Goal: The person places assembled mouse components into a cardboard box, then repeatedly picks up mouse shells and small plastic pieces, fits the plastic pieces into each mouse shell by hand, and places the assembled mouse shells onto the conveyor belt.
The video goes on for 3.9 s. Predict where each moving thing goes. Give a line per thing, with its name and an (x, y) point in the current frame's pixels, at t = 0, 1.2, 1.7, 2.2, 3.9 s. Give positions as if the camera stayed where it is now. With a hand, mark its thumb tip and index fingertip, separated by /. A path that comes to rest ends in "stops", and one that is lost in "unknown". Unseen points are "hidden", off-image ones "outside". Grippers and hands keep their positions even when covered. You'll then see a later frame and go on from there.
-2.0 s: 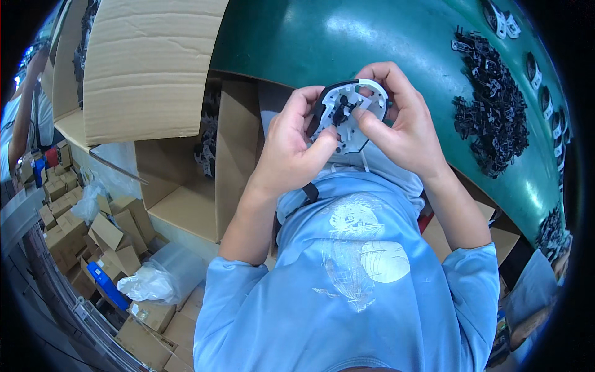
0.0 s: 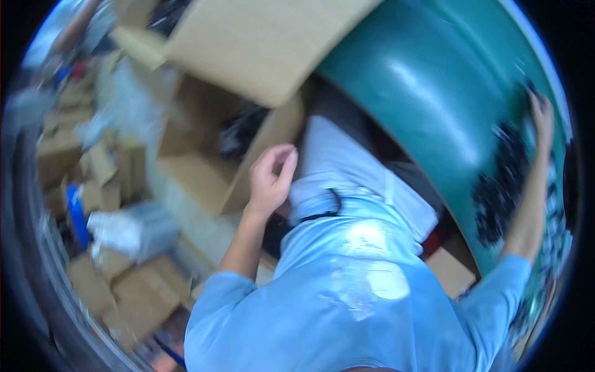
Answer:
black and white mouse shell: (534, 95) (369, 137) (413, 149) (401, 137) (359, 142)
small black plastic piece: hidden (500, 113) (456, 114) (445, 133) (356, 142)
left hand: (293, 155)/(291, 148) (333, 99)/(393, 115) (426, 139)/(420, 107) (368, 98)/(409, 99) (271, 127)/(368, 104)
right hand: (530, 90)/(540, 91) (509, 117)/(509, 110) (446, 124)/(447, 114) (445, 143)/(451, 130) (375, 162)/(377, 149)

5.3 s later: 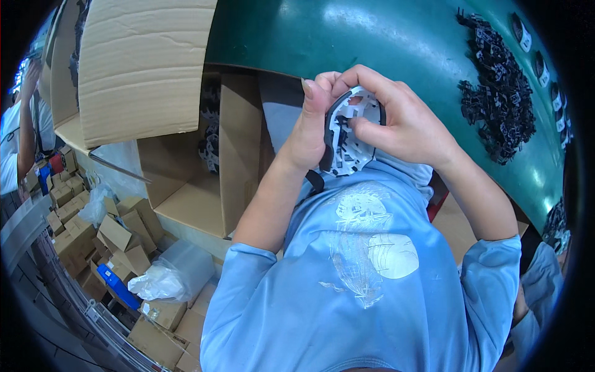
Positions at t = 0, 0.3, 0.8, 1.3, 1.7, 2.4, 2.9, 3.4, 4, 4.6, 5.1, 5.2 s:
black and white mouse shell: (351, 132) (350, 135) (270, 184) hidden hidden hidden hidden hidden hidden hidden hidden hidden
black and white mouse shell: hidden hidden hidden hidden outside (370, 84) (370, 77) (360, 78) (357, 77) (360, 83) (353, 84) (376, 86)
small black plastic piece: hidden hidden hidden hidden hidden hidden (451, 70) (444, 59) (442, 52) (344, 98) (335, 92) (351, 96)
left hand: (292, 76)/(353, 83) (311, 77)/(360, 83) (239, 137)/(288, 127) (182, 167)/(171, 169) (267, 156)/(260, 141) (360, 114)/(353, 63) (306, 59)/(365, 56) (297, 66)/(347, 56) (309, 69)/(356, 54) (324, 119)/(326, 54) (260, 108)/(333, 56) (330, 121)/(355, 68)
right hand: (362, 117)/(342, 89) (360, 123)/(339, 96) (320, 148)/(287, 91) unknown

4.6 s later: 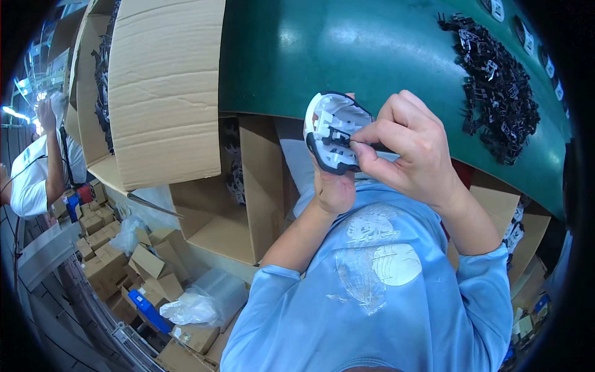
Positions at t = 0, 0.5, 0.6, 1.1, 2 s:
black and white mouse shell: (338, 132) (334, 132) (349, 134) (368, 143) (352, 148)
small black plastic piece: (338, 138) (332, 132) (344, 135) (362, 139) (345, 146)
left hand: (320, 162)/(321, 96) (270, 155)/(326, 99) (328, 161)/(348, 105) (363, 156)/(363, 127) (344, 150)/(339, 136)
right hand: (364, 145)/(367, 137) (371, 137)/(355, 89) (372, 140)/(351, 76) (377, 130)/(351, 108) (355, 139)/(335, 121)

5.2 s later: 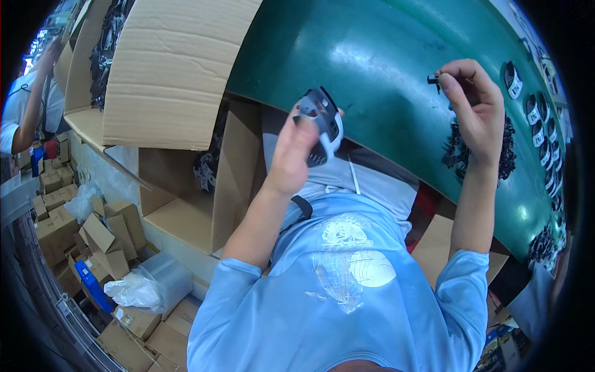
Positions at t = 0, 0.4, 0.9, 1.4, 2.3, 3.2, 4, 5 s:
black and white mouse shell: (318, 126) (314, 93) (329, 96) (327, 101) (314, 143) (341, 159) (351, 162) (340, 157)
small black plastic piece: (434, 81) (414, 87) (345, 109) (374, 107) (315, 146) (335, 155) (350, 160) (339, 145)
left hand: (302, 117)/(327, 92) (326, 121)/(292, 68) (345, 124)/(315, 75) (328, 103)/(320, 68) (267, 166)/(293, 95) (339, 171)/(343, 129) (344, 167)/(341, 133) (332, 147)/(331, 126)
right hand: (442, 77)/(441, 72) (420, 81)/(417, 77) (362, 93)/(354, 91) (387, 94)/(377, 77) (330, 154)/(337, 146) (359, 152)/(345, 118) (368, 157)/(348, 134) (352, 146)/(339, 126)

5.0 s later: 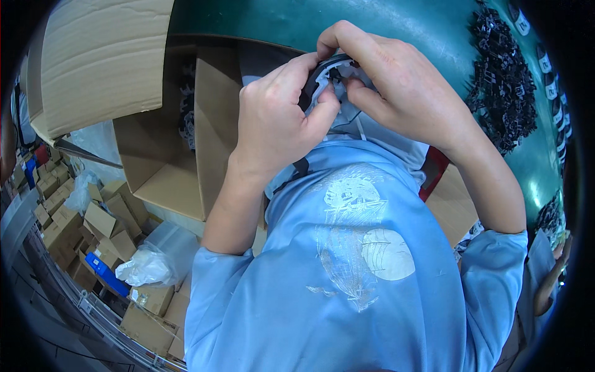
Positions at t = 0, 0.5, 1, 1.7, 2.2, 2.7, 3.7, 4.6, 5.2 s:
black and white mouse shell: (337, 91) (326, 94) (257, 116) hidden hidden hidden hidden hidden hidden
black and white mouse shell: hidden hidden hidden hidden (325, 25) (313, 0) (303, 27) (333, 46) (333, 48)
small black plastic piece: hidden hidden hidden hidden hidden outside outside (369, 39) (360, 32)
left hand: (326, 80)/(322, 53) (326, 86)/(318, 65) (253, 108)/(253, 93) (170, 146)/(169, 140) (282, 19)/outside (336, 24)/outside (300, 25)/(297, 12) (268, 21)/(341, 24) (268, 28)/(344, 29)
right hand: (352, 77)/(331, 49) (346, 84)/(317, 55) (309, 117)/(285, 83) unknown

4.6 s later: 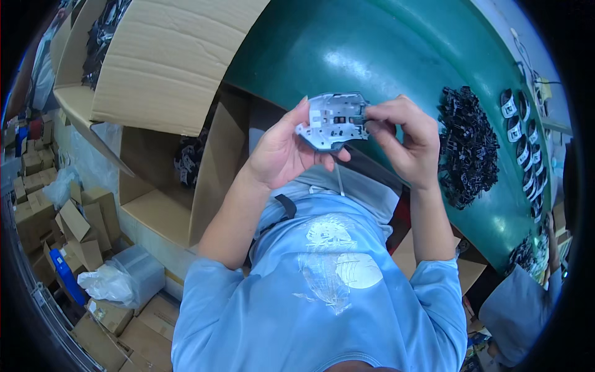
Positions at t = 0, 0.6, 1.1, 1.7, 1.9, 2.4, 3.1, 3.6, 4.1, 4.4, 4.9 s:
black and white mouse shell: (333, 121) (333, 122) (334, 122) (336, 125) (335, 124) (341, 124) (345, 135) (342, 144) (346, 140) (340, 141) (205, 173)
small black plastic piece: (359, 120) (354, 115) (348, 120) (332, 123) (333, 123) (338, 120) (341, 130) (341, 139) (343, 137) (341, 139) hidden
left hand: (292, 92)/(342, 104) (290, 99)/(343, 108) (282, 101)/(342, 107) (292, 102)/(349, 112) (292, 99)/(349, 112) (301, 100)/(351, 115) (340, 136)/(340, 120) (332, 140)/(333, 123) (337, 136)/(338, 119) (336, 136)/(337, 120) (198, 168)/(198, 151)
right hand: (372, 119)/(370, 102) (364, 123)/(359, 106) (368, 123)/(364, 108) (362, 138)/(354, 122) (362, 133)/(356, 118) (363, 131)/(361, 121) (362, 129)/(358, 107) (356, 139)/(350, 113) (352, 134)/(346, 110) (353, 144)/(346, 113) (415, 119)/(413, 93)

